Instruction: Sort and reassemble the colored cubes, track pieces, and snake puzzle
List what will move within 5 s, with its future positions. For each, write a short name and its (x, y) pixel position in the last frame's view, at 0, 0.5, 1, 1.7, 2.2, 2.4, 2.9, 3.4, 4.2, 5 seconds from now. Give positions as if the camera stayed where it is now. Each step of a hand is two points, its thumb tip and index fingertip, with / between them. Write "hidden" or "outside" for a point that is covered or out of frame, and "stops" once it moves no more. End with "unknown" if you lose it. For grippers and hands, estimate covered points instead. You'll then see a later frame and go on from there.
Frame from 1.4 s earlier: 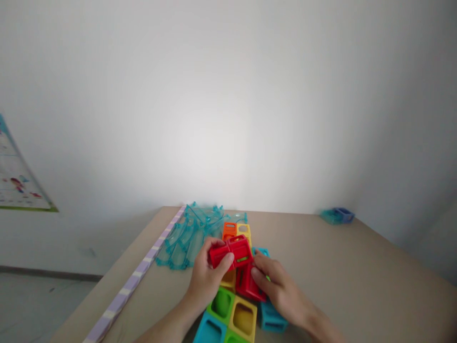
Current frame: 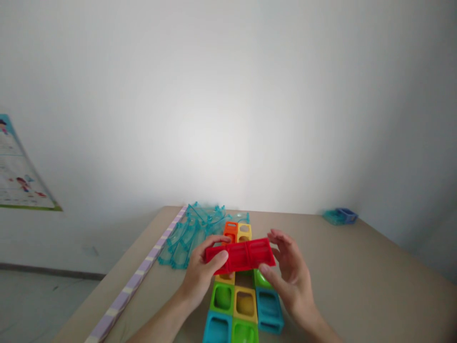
red two-cube block: (228, 258) (232, 261) (232, 256) (228, 252) (229, 255) (234, 260) (290, 230) (302, 242) (315, 240) (316, 242)
red cube: (261, 253) (268, 268) (269, 273) (263, 264) (264, 269) (266, 271) (309, 239) (330, 248) (342, 244) (343, 245)
left hand: (226, 251)/(229, 241) (238, 279)/(228, 248) (235, 274)/(226, 233) (227, 260)/(223, 230) (229, 263)/(224, 234) (236, 268)/(227, 238) (214, 243)/(211, 230) (219, 245)/(216, 234) (220, 245)/(221, 243) (231, 257)/(231, 265)
right hand: (264, 262)/(273, 234) (250, 281)/(253, 251) (252, 281)/(256, 255) (255, 276)/(266, 242) (255, 276)/(264, 250) (250, 277)/(251, 249) (310, 237)/(300, 224) (287, 241)/(289, 230) (301, 235)/(301, 223) (269, 260)/(263, 251)

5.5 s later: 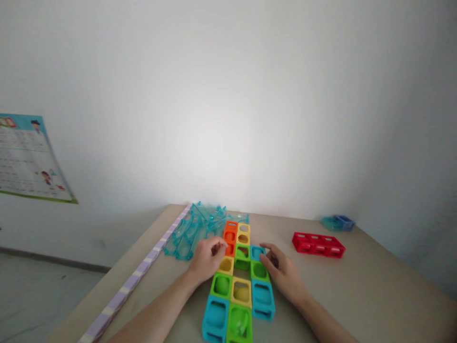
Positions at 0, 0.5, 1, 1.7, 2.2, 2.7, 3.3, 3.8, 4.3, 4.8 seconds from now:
left hand: (226, 246)/(228, 253) (223, 247)/(224, 242) (222, 249)/(223, 248) (222, 250)/(223, 248) (225, 252)/(223, 249) (227, 254)/(229, 252) (225, 254)/(226, 253) (225, 254)/(227, 254) (226, 254)/(228, 255) (223, 270)/(232, 255)
right hand: (263, 253)/(259, 247) (262, 252)/(259, 248) (261, 251)/(260, 255) (260, 249)/(260, 256) (261, 248)/(260, 255) (260, 246)/(262, 257) (257, 246)/(258, 256) (258, 243)/(261, 257) (259, 243)/(265, 259) (254, 250)/(251, 236)

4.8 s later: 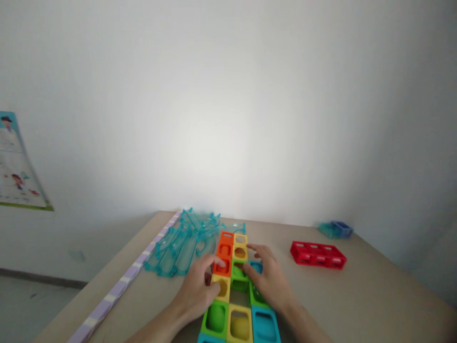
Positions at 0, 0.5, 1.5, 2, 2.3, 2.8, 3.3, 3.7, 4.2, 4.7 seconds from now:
light blue cube: (211, 339) (211, 339) (211, 339) (204, 339) (204, 341) (232, 314) (238, 273) (232, 269) (227, 273) (226, 266)
light blue cube: (266, 325) (266, 325) (266, 325) (266, 325) (266, 325) (266, 325) (266, 325) (266, 325) (265, 331) outside
left hand: (213, 289)/(224, 271) (218, 276)/(221, 269) (221, 277)/(225, 271) (220, 279)/(227, 271) (220, 280)/(228, 273) (223, 269)/(225, 269) (227, 286)/(225, 270) (220, 269)/(217, 269) (222, 267)/(220, 274) (218, 265)/(215, 269)
right hand: (248, 264)/(245, 247) (250, 261)/(247, 249) (253, 262)/(248, 251) outside outside (246, 290)/(244, 310) (244, 266)/(250, 289) (247, 265)/(249, 287) (277, 336)/outside (279, 333)/outside

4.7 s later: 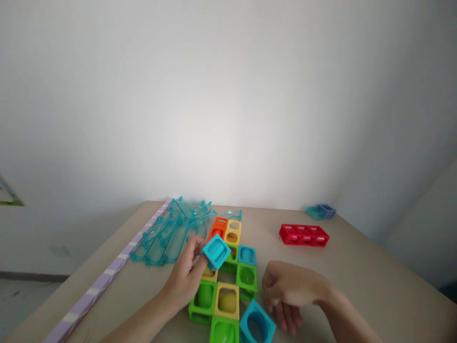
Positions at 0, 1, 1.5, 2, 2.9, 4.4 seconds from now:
light blue cube: (216, 252) (192, 239) (209, 242) (208, 244) (213, 250) (210, 262)
light blue cube: (257, 325) (252, 252) (239, 262) (233, 262) (241, 258) (232, 268)
left hand: (208, 251)/(206, 255) (188, 238)/(189, 230) (196, 233)/(211, 234) (212, 257)/(205, 236) (209, 252)/(211, 227) (211, 251)/(214, 241)
right hand: (268, 308)/(278, 320) (252, 251)/(257, 260) (241, 259)/(248, 271) (244, 257)/(241, 259) (246, 260)/(245, 266) (233, 278)/(231, 253)

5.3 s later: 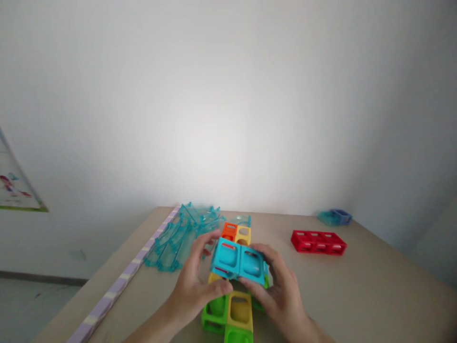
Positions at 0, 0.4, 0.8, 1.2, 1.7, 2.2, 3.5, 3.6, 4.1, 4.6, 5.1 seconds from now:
light blue cube: (226, 259) (213, 255) (220, 260) (221, 261) (220, 259) (214, 256) (206, 258) (205, 258) (199, 250) (208, 259) (213, 267)
light blue cube: (252, 266) (237, 253) (245, 261) (245, 263) (243, 261) (237, 252) (231, 256) (231, 255) (222, 244) (232, 256) (237, 261)
light blue cube: hidden (260, 264) (262, 264) (262, 259) (266, 251) (264, 254) (257, 254) (257, 254) (262, 247) (258, 255) (262, 258)
left hand: (230, 281)/(215, 234) (227, 265)/(212, 247) (233, 274)/(219, 251) (234, 273)/(220, 251) (232, 271)/(219, 250) (226, 268)/(211, 245) (226, 273)/(210, 252) (226, 273)/(210, 252) (217, 258)/(206, 251) (225, 271)/(213, 253) (228, 279)/(212, 241)
right hand: (245, 278)/(252, 252) (267, 240)/(266, 234) (255, 271)/(259, 265) (255, 269)/(255, 259) (259, 250)/(274, 267) (272, 247)/(267, 263) (265, 266)/(255, 257) (266, 265)/(259, 258) (270, 261)/(267, 255) (267, 265)/(262, 264) (254, 272)/(256, 238)

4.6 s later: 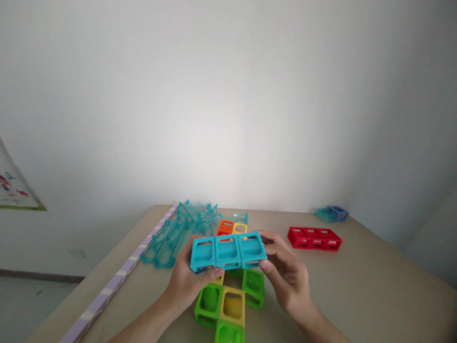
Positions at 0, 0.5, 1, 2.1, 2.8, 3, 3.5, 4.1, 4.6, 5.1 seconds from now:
light blue cube: (204, 254) (208, 262) (205, 263) (204, 261) (203, 266) (202, 264) (267, 232) (320, 262) (311, 258) (313, 254)
light blue cube: (228, 252) (232, 256) (230, 266) (229, 264) (229, 265) (225, 256) (293, 236) (347, 267) (332, 259) (334, 256)
light blue cube: (252, 250) (256, 252) (256, 272) (253, 266) (252, 265) (247, 252) (316, 240) (377, 277) (354, 262) (356, 259)
left hand: (220, 266)/(209, 248) (223, 274)/(208, 237) (219, 280)/(211, 244) (215, 267)/(209, 255) (215, 263)/(215, 254) (212, 253)/(212, 249) (197, 240)/(208, 233) (201, 246)/(208, 238) stops
right hand: (261, 259)/(256, 258) (248, 266)/(251, 233) (243, 291)/(247, 254) (246, 282)/(249, 243) (244, 289)/(246, 254) (242, 271)/(242, 241) (290, 245)/(283, 227) (320, 265)/(314, 246) (308, 264)/(301, 243) (312, 259)/(305, 240)

